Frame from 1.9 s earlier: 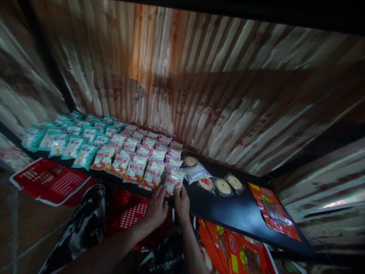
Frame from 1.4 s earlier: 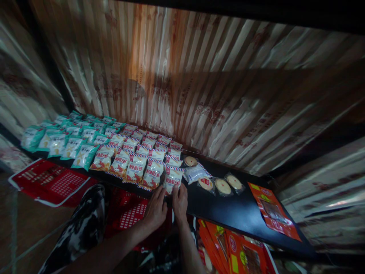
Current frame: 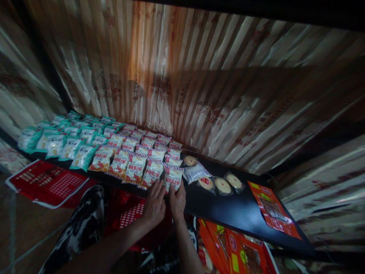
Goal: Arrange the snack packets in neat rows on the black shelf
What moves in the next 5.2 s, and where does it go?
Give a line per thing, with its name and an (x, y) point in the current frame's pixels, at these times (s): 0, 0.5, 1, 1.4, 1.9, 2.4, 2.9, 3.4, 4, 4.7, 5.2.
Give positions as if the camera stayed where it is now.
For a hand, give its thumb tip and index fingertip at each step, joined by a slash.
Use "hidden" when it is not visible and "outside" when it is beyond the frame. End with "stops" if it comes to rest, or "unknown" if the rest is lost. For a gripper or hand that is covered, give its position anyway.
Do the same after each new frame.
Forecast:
white and orange snack packet with striped edges: (196, 173) (196, 173) (196, 173) (196, 173) (196, 173) (196, 173) (196, 173) (196, 173) (196, 173) (194, 171) (194, 184)
left hand: (160, 201)/(167, 187) (163, 191)/(166, 179) (165, 192)/(171, 180) (165, 191)/(171, 180) (167, 191)/(169, 178) (166, 190)/(168, 177) (167, 191)/(171, 179) stops
right hand: (174, 185)/(180, 179) (173, 184)/(179, 179) (173, 184)/(178, 178) (177, 180)/(181, 175) (175, 179)/(180, 173) (174, 178)/(180, 173) (174, 179)/(178, 173) (179, 181)/(178, 177) (186, 181)/(189, 175) (190, 182)/(186, 172) (191, 199)/(186, 189)

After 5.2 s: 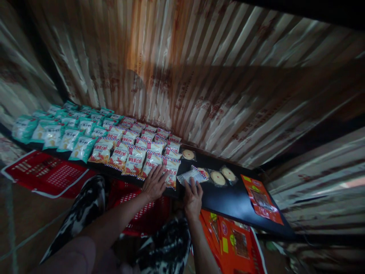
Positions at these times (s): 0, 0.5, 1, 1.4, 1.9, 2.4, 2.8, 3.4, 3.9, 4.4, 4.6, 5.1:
white and orange snack packet with striped edges: (193, 177) (190, 189) (190, 198) (181, 206) (169, 213) (165, 221) (134, 221) (109, 226) (109, 233) (118, 223) (117, 221) (122, 220)
left hand: (166, 184)/(169, 173) (164, 191)/(169, 180) (162, 190)/(170, 180) (162, 202)/(167, 192) (162, 205)/(162, 199) (153, 213)/(156, 201) (132, 206)/(138, 201) (117, 203)/(122, 203) (121, 206)/(124, 206) (122, 203)/(126, 200) (124, 208)/(128, 203) (127, 206)/(129, 203)
right hand: (189, 191)/(185, 181) (184, 203)/(181, 193) (186, 209)/(187, 201) (175, 213)/(176, 206) (158, 220)/(162, 210) (159, 229)/(159, 220) (151, 221)/(156, 210) (127, 222)/(131, 217) (121, 229)/(123, 223) (130, 220)/(132, 214) (130, 220)/(131, 212) (131, 219)/(134, 207)

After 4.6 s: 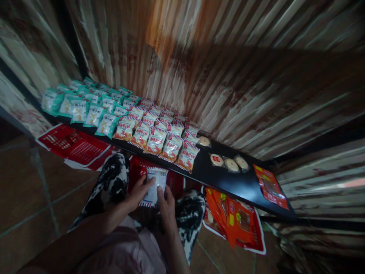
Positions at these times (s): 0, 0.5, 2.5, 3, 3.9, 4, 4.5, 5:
left hand: (155, 178)/(154, 176) (157, 177)/(155, 176) (154, 173)/(159, 178) (154, 174)/(160, 178) (155, 176)/(151, 175) stops

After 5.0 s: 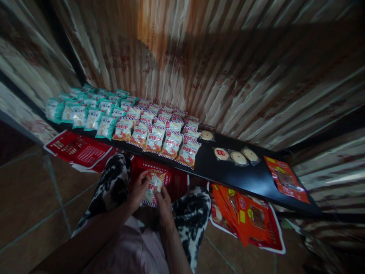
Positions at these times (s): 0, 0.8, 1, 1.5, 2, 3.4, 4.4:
white and orange snack packet with striped edges: (153, 188) (157, 185) (155, 185) (147, 194) (145, 197) (163, 182) (160, 180)
left hand: (149, 178)/(149, 172) (154, 186)/(151, 183) (153, 186)/(150, 183) (143, 192)/(149, 186) (141, 193)/(149, 194) (160, 190)/(157, 179) unknown
right hand: (156, 190)/(157, 182) (161, 188)/(161, 182) (160, 189)/(161, 181) (162, 188)/(167, 180) (145, 198)/(148, 188) (167, 186)/(163, 185) (165, 187)/(162, 182)

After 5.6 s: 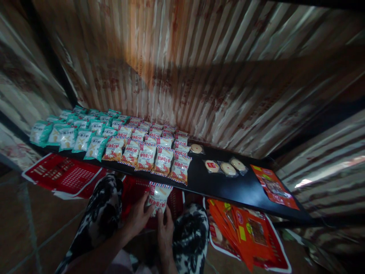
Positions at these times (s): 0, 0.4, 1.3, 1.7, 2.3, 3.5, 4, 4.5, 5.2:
white and orange snack packet with striped edges: (159, 198) (162, 197) (162, 181) (162, 172) (162, 170) (161, 167) (161, 168) (163, 168) (164, 167)
left hand: (152, 205)/(151, 193) (157, 206)/(155, 192) (157, 188)/(155, 176) (158, 177)/(155, 167) (158, 175)/(155, 165) (157, 172)/(154, 164) (159, 175)/(153, 164) (161, 175)/(156, 165) (162, 172)/(157, 161)
right hand: (161, 211)/(163, 203) (164, 211)/(166, 202) (165, 194)/(169, 186) (165, 184)/(169, 177) (165, 181)/(170, 175) (163, 178)/(168, 170) (169, 177)/(171, 169) (179, 172)/(189, 166) (182, 170)/(188, 164)

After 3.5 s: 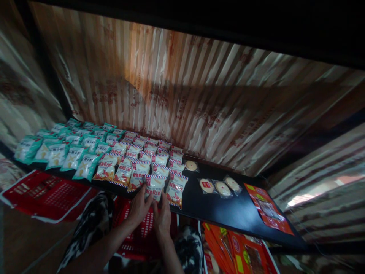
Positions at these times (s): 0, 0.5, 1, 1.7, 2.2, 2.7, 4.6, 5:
white and orange snack packet with striped edges: (155, 189) (154, 190) (157, 190) (158, 188) (158, 188) (158, 188) (159, 187) (160, 178)
left hand: (150, 195)/(147, 185) (152, 198)/(146, 185) (154, 198)/(149, 185) (155, 195)/(150, 181) (156, 195)/(150, 181) (156, 195)/(150, 182) (155, 194)/(151, 182) (156, 186)/(152, 172)
right hand: (156, 202)/(162, 192) (163, 202)/(165, 192) (173, 194)/(183, 187) (176, 193)/(182, 185) (174, 192)/(183, 185) (172, 191)/(184, 184) (162, 161)/(161, 163) (164, 156)/(163, 159)

